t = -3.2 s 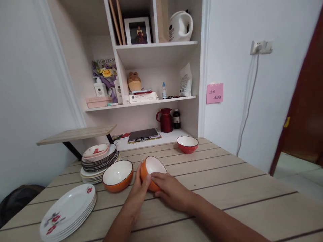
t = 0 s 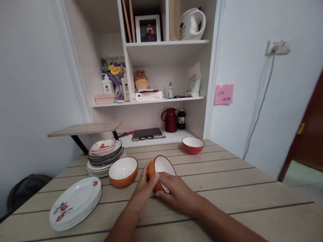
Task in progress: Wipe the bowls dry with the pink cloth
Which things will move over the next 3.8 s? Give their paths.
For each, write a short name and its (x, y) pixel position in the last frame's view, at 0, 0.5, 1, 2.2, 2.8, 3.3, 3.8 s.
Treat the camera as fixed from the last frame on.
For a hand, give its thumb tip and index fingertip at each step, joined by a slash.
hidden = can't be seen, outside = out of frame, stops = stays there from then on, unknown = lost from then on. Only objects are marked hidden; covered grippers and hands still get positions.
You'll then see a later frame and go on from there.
right hand: (158, 196)/(152, 184) (168, 197)/(160, 191) (154, 196)/(154, 189) (159, 200)/(152, 190) (166, 197)/(157, 194) (162, 203)/(153, 190) (161, 198)/(154, 190)

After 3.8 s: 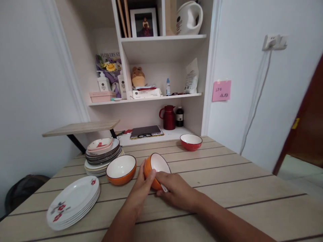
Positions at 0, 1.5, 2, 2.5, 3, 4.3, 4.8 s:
left hand: (153, 167)/(147, 158) (153, 166)/(151, 160) (149, 165)/(143, 160) (152, 168)/(146, 161) (150, 165)/(146, 159) (146, 163)/(145, 159) (152, 166)/(147, 159)
right hand: (158, 195)/(152, 187) (167, 191)/(156, 186) (155, 196)/(151, 188) (158, 196)/(150, 186) (159, 195)/(152, 189) (162, 192)/(149, 189) (156, 196)/(149, 185)

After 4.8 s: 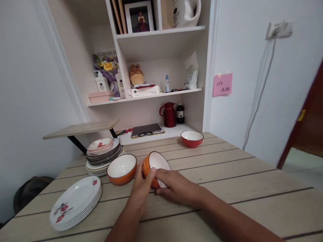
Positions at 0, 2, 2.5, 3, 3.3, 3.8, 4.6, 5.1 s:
small pale pink cloth: (161, 184) (167, 186) (164, 185) (167, 186) (165, 186) (164, 179) (165, 184) (168, 185)
left hand: (153, 165)/(148, 158) (151, 163)/(151, 161) (153, 165)/(146, 159) (152, 164)/(151, 161) (152, 164)/(149, 158) (159, 169)/(148, 157) (158, 168)/(150, 158) (153, 165)/(154, 162)
right hand: (158, 195)/(150, 183) (167, 195)/(155, 189) (159, 194)/(154, 187) (168, 194)/(153, 185) (163, 195)/(156, 190) (158, 190)/(159, 186) (163, 194)/(155, 185) (167, 195)/(157, 189)

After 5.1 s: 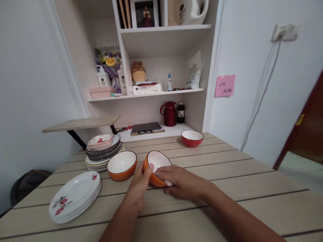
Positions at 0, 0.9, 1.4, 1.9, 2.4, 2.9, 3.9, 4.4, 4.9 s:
left hand: (153, 162)/(154, 159) (155, 163)/(149, 155) (152, 161)/(149, 155) (159, 166)/(148, 154) (158, 165)/(151, 155) (154, 162)/(149, 155) (155, 163)/(147, 154) (155, 163)/(150, 155) (151, 161)/(144, 154)
right hand: (166, 192)/(156, 186) (159, 190)/(154, 184) (164, 190)/(155, 183) (162, 190)/(154, 183) (162, 195)/(153, 183) (160, 192)/(155, 184) (160, 189)/(155, 180) (168, 189)/(154, 181) (159, 191)/(156, 184)

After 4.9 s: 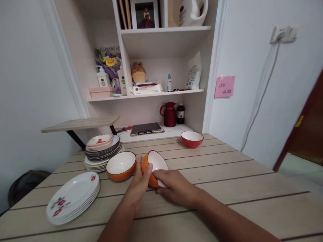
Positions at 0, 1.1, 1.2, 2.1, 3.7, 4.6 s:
right hand: (159, 192)/(155, 186) (165, 190)/(155, 185) (162, 192)/(154, 184) (163, 188)/(153, 187) (162, 192)/(150, 184) (159, 189)/(151, 180)

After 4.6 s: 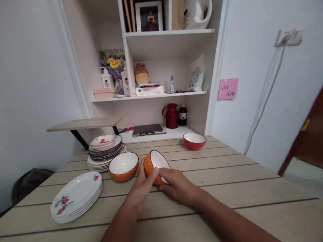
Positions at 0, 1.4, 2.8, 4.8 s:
right hand: (162, 190)/(154, 181) (159, 186)/(154, 178) (160, 193)/(153, 182) (165, 193)/(155, 188)

